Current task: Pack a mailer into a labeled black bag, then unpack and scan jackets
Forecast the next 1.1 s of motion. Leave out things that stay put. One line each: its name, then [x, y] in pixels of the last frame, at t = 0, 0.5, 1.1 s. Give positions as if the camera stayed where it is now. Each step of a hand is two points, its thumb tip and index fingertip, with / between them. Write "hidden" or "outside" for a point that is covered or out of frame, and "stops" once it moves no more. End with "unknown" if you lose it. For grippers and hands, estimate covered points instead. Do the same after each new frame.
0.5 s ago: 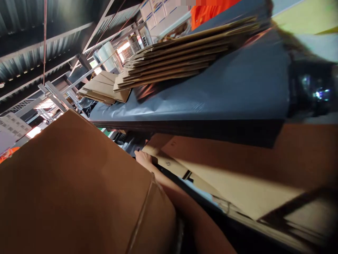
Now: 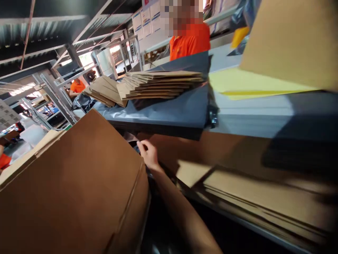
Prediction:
black plastic shipping bag: [133, 143] outside hidden

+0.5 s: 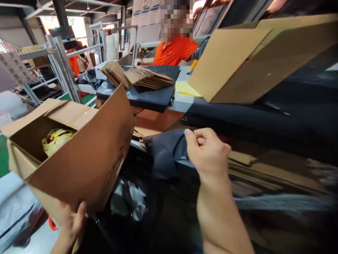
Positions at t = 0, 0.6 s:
black plastic shipping bag: [169, 152] outside
left hand: [82, 198]/[71, 182] outside
right hand: [183, 130]/[189, 139] outside

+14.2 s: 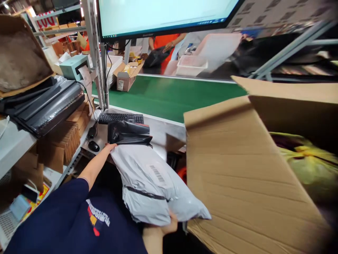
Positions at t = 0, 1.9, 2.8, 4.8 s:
white plastic mailer with barcode: [153, 183] [127, 181] [124, 176] [129, 178]
black plastic shipping bag: [129, 133] [137, 131] [140, 132] [142, 144]
right hand: [164, 206]/[159, 208] [150, 152]/[154, 150] [153, 156]/[155, 157] [151, 184]/[147, 186]

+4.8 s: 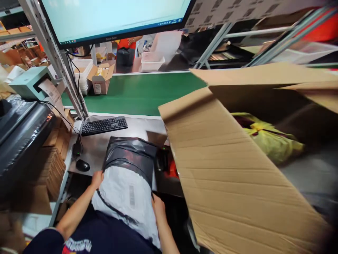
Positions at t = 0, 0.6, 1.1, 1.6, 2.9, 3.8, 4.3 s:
white plastic mailer with barcode: [127, 196] [130, 194] [148, 148] [141, 128] [127, 126] [128, 121] [126, 127]
black plastic shipping bag: [131, 157] [132, 158] [130, 176] [129, 144] [124, 145] [125, 146] [124, 152]
left hand: [102, 174]/[105, 177] [103, 177]/[105, 181] [101, 132]/[96, 137] [99, 122]/[97, 123] [110, 147]/[113, 145] [107, 138]/[108, 139] [102, 141]/[108, 139]
right hand: [150, 196]/[147, 197] [156, 203]/[154, 196] unknown

